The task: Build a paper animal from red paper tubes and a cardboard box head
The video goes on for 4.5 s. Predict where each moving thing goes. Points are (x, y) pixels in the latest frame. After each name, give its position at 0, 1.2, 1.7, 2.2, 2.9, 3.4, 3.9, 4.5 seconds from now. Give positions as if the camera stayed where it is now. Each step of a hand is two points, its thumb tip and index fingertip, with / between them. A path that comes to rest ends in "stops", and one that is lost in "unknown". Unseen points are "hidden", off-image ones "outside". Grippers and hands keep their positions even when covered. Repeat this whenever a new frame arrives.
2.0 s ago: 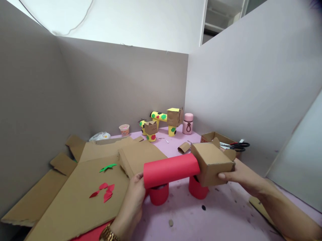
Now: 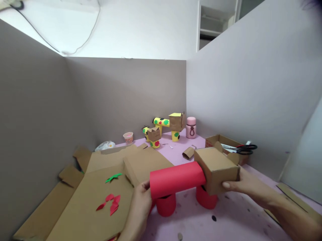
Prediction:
right hand: (222, 181)/(215, 152) (221, 185)/(210, 156) (220, 185)/(211, 156) (220, 183)/(209, 160) (219, 182)/(210, 159) (219, 183)/(211, 156) (220, 183)/(214, 155) (220, 183)/(212, 157)

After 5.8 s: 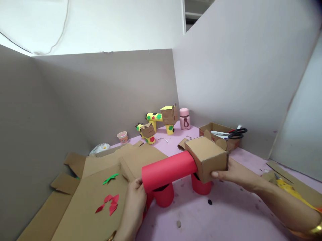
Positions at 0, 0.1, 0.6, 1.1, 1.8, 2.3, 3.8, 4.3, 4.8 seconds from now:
red paper sheet: (169, 171) (169, 171) (162, 167) (161, 167) (169, 173) (169, 173) (166, 170) (167, 171) (169, 174)
left hand: (157, 178)/(159, 174) (157, 178)/(158, 175) (155, 173)/(157, 166) (156, 175)/(155, 164) (159, 178)/(158, 170) (159, 181)/(157, 175) (157, 176)/(157, 169) (160, 180)/(159, 172) (158, 184)/(158, 182)

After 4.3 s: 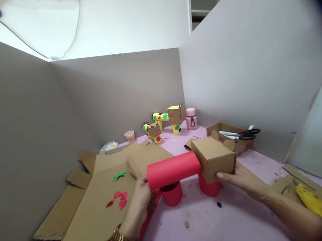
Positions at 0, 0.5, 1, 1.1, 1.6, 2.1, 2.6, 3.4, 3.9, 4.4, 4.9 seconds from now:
left hand: (167, 179)/(166, 170) (166, 183)/(165, 180) (162, 187)/(163, 189) (160, 187)/(161, 189) (157, 186)/(159, 188) (158, 185)/(158, 187) (158, 186)/(159, 189) (160, 183)/(159, 188) stops
right hand: (216, 172)/(211, 148) (216, 173)/(211, 152) (216, 173)/(210, 146) (217, 174)/(210, 145) (231, 169)/(218, 137) (229, 166)/(215, 139) (225, 166)/(214, 139) (221, 169)/(216, 138) (220, 169)/(217, 137) (229, 162)/(225, 133) (221, 178)/(214, 141)

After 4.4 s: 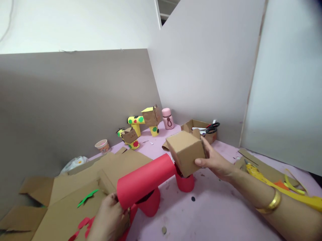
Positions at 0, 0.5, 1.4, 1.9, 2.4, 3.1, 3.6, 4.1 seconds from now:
red paper sheet: (146, 180) (147, 180) (147, 181) (148, 181) (130, 177) (124, 209) (118, 239) hidden
cardboard box head with ears: (186, 153) (184, 158) (185, 158) (186, 158) (184, 160) (185, 160) (187, 161) (187, 161)
right hand: (195, 161)/(193, 132) (190, 178)/(185, 141) (189, 177)/(183, 144) (189, 176)/(184, 146) (190, 179)/(185, 142) (194, 178)/(186, 142) (209, 148)/(198, 132) (209, 148)/(197, 136)

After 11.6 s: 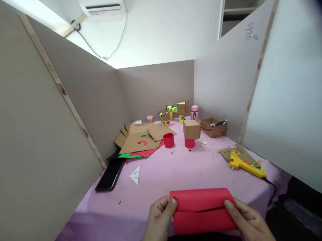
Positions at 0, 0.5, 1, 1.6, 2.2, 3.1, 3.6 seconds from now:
red paper sheet: (202, 210) (199, 213) (208, 196) (192, 196) (192, 198) (185, 187) (184, 186)
left hand: (177, 195)/(185, 207) (174, 193)/(181, 203) (180, 207)/(182, 226) (176, 208)/(180, 219) (174, 208)/(173, 226) (170, 177)/(170, 167) (175, 193)/(175, 178)
right hand: (223, 200)/(211, 197) (218, 203)/(209, 194) (229, 168)/(217, 169) (202, 189)/(197, 178) (200, 192)/(195, 181) unknown

